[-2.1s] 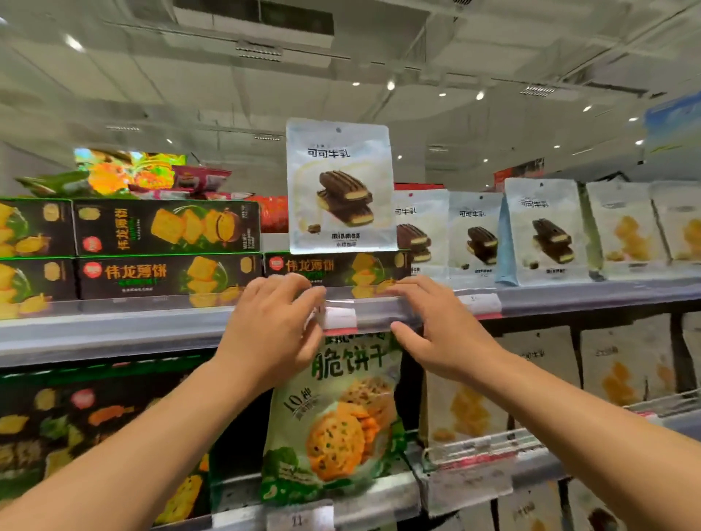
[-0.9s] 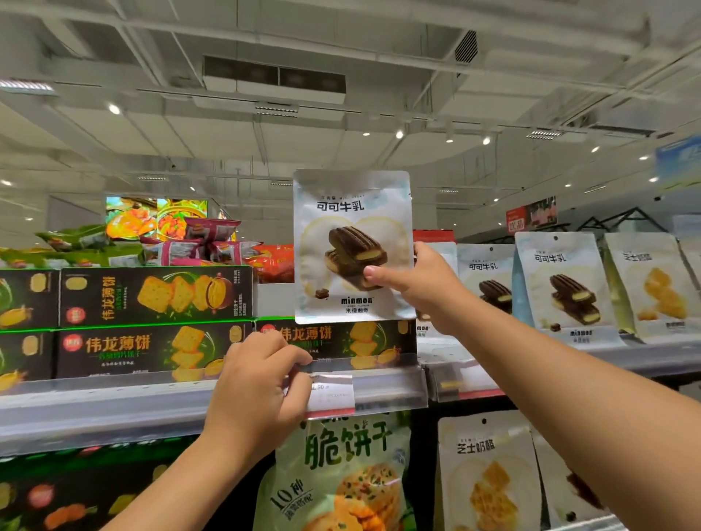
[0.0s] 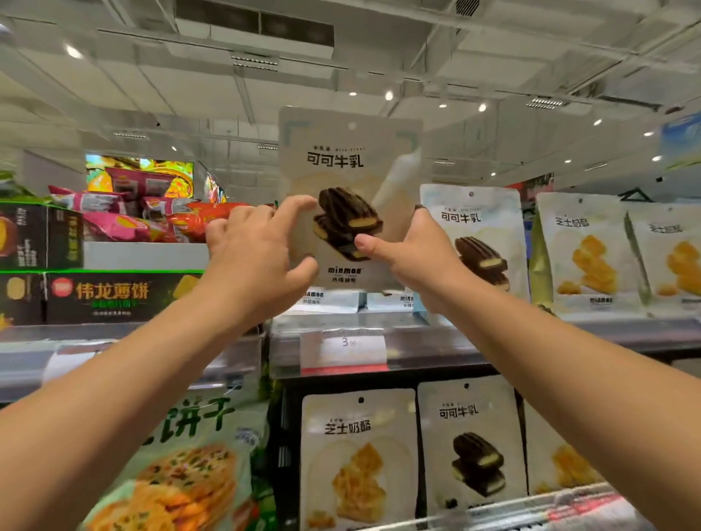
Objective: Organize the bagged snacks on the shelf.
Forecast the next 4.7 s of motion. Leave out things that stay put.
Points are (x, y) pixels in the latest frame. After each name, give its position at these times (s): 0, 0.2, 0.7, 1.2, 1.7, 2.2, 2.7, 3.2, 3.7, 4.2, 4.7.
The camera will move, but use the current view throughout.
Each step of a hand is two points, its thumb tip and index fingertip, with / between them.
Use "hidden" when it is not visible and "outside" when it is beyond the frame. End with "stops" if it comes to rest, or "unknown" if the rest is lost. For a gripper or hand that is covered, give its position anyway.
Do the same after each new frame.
cocoa milk biscuit bag: (349, 203) (338, 246) (341, 253) stops
cheese biscuit bag: (359, 460) (359, 460) (359, 460) (359, 460) (359, 460) (358, 469) (435, 473) outside outside outside outside
left hand: (313, 251)/(314, 198) (326, 265)/(306, 215) (327, 276)/(311, 228) (357, 374)/(354, 331) (377, 472)/(382, 422) (338, 428)/(335, 416) (433, 390)/(436, 385) outside outside outside/(664, 338) outside
right hand: (357, 238)/(386, 219) (348, 275)/(369, 254) (355, 280)/(387, 248) (411, 341)/(411, 306) (424, 357)/(417, 319) (423, 361)/(418, 318) (478, 411)/(472, 394) outside outside outside outside

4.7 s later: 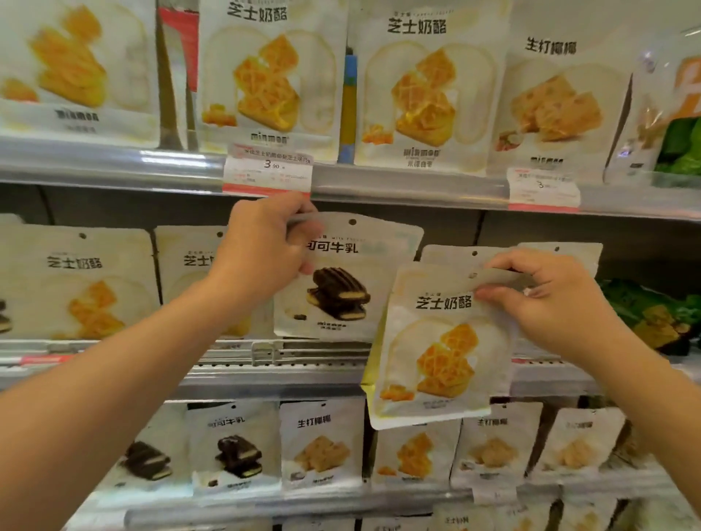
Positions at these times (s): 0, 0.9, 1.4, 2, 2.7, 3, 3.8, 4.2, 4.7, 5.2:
cheese biscuit bag: (442, 346) (347, 285) (346, 279) (345, 298) (347, 301) (357, 295) stops
cocoa milk biscuit bag: (342, 279) (146, 374) (162, 366) (196, 377) (205, 400) (154, 424) outside outside outside outside
left hand: (316, 222)/(320, 223) (104, 279)/(102, 284) (123, 293)/(122, 296) (159, 303)/(159, 309) (163, 325)/(162, 332) (98, 343)/(93, 354) outside outside outside outside
right hand: (472, 291)/(469, 283) (375, 236)/(364, 222) (362, 231)/(368, 219) (360, 252)/(355, 233) (364, 261)/(349, 231) (156, 326)/(156, 314) outside outside outside outside

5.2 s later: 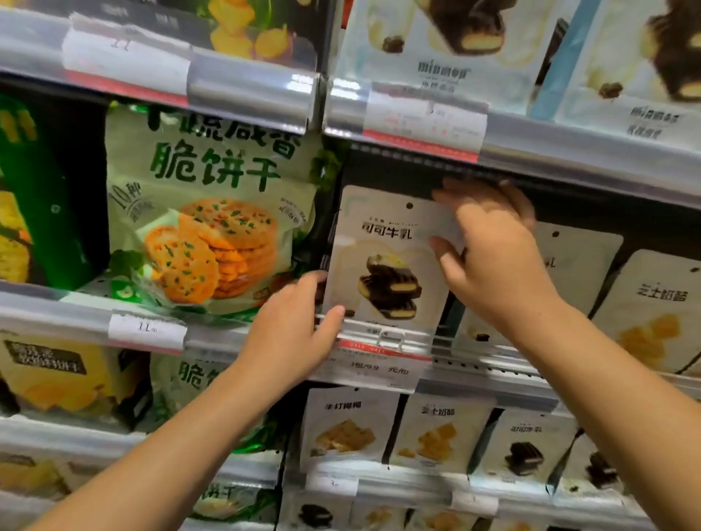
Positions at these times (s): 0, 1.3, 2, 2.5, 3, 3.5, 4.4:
coconut biscuit bag: (347, 429) (339, 435) outside outside outside outside outside
left hand: (343, 304)/(330, 274) (312, 411)/(317, 414) outside outside outside outside outside
right hand: (434, 242)/(433, 200) (408, 356)/(417, 331) outside outside outside outside outside

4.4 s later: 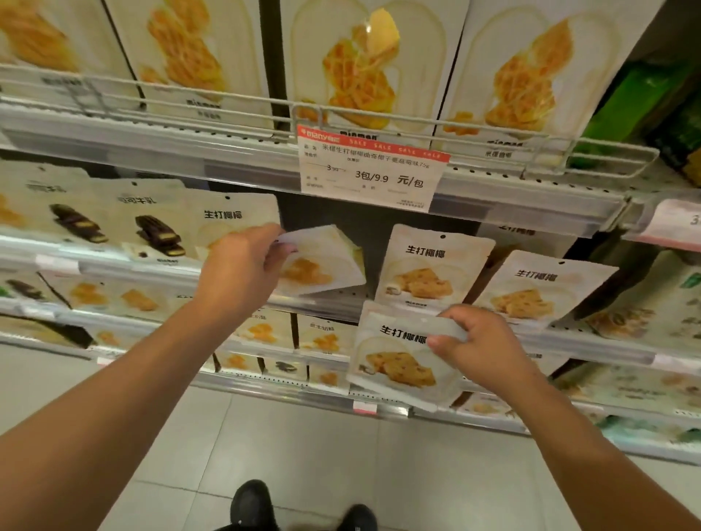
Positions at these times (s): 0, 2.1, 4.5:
coconut biscuit bag: (403, 357) (323, 250) hidden
cheese biscuit bag: (314, 263) (219, 311) outside
left hand: (287, 241)/(284, 243) (196, 291)/(193, 299) outside
right hand: (425, 336)/(429, 331) (347, 227)/(360, 230) outside

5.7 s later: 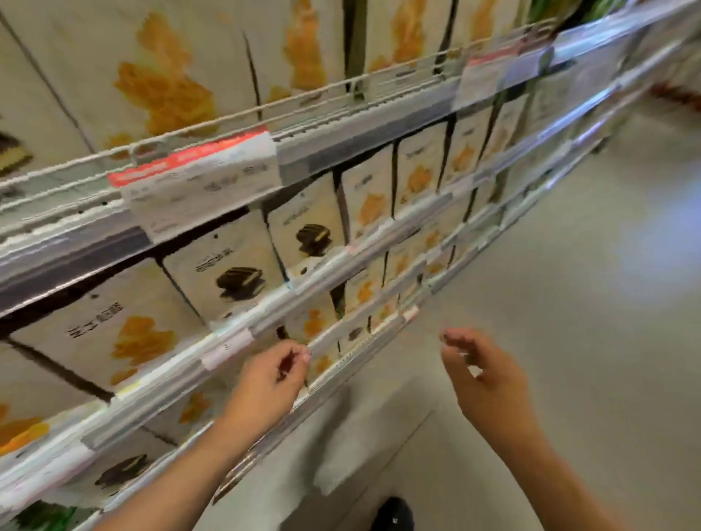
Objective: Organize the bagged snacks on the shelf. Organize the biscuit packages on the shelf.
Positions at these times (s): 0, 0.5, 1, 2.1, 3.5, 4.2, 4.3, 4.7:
green cracker pack: hidden (547, 2) (547, 2) outside (546, 19) (539, 28) stops
green cracker pack: hidden (516, 8) (516, 8) (516, 8) (514, 4) outside outside outside
left hand: (308, 357)/(313, 367) (459, 300)/(466, 306) (538, 163)/(545, 167) (568, 41)/(577, 37) outside outside outside outside
right hand: (443, 348)/(439, 340) (673, 291)/(678, 280) (663, 182)/(669, 166) outside outside outside stops

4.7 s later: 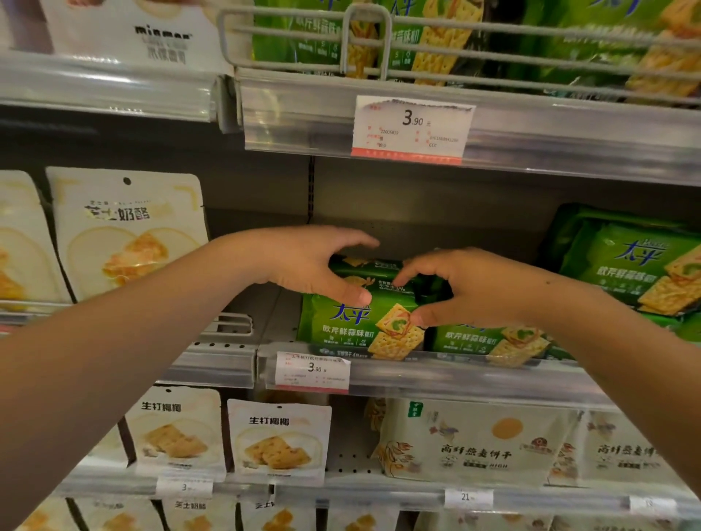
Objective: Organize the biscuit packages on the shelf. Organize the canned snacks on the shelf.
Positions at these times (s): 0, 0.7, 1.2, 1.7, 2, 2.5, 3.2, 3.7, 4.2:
green cracker pack: (363, 319) (369, 296) (369, 296) (369, 296) (369, 296) (369, 296) (369, 296) (369, 296) hidden
green cracker pack: (433, 42) (433, 42) (429, 61) (425, 43) (432, 38) (440, 28) outside stops
green cracker pack: (315, 35) (315, 35) (323, 44) (293, 31) (315, 11) outside outside outside hidden
left hand: (370, 298)/(382, 246) (343, 98)/(320, 30) (331, 15)/outside (318, 5)/outside (338, 9)/outside outside (513, 5)/outside (539, 119)/(540, 48) (637, 149)/(634, 58)
right hand: (405, 321)/(385, 282) (402, 67)/outside outside outside (469, 9)/outside outside (559, 8)/outside outside outside

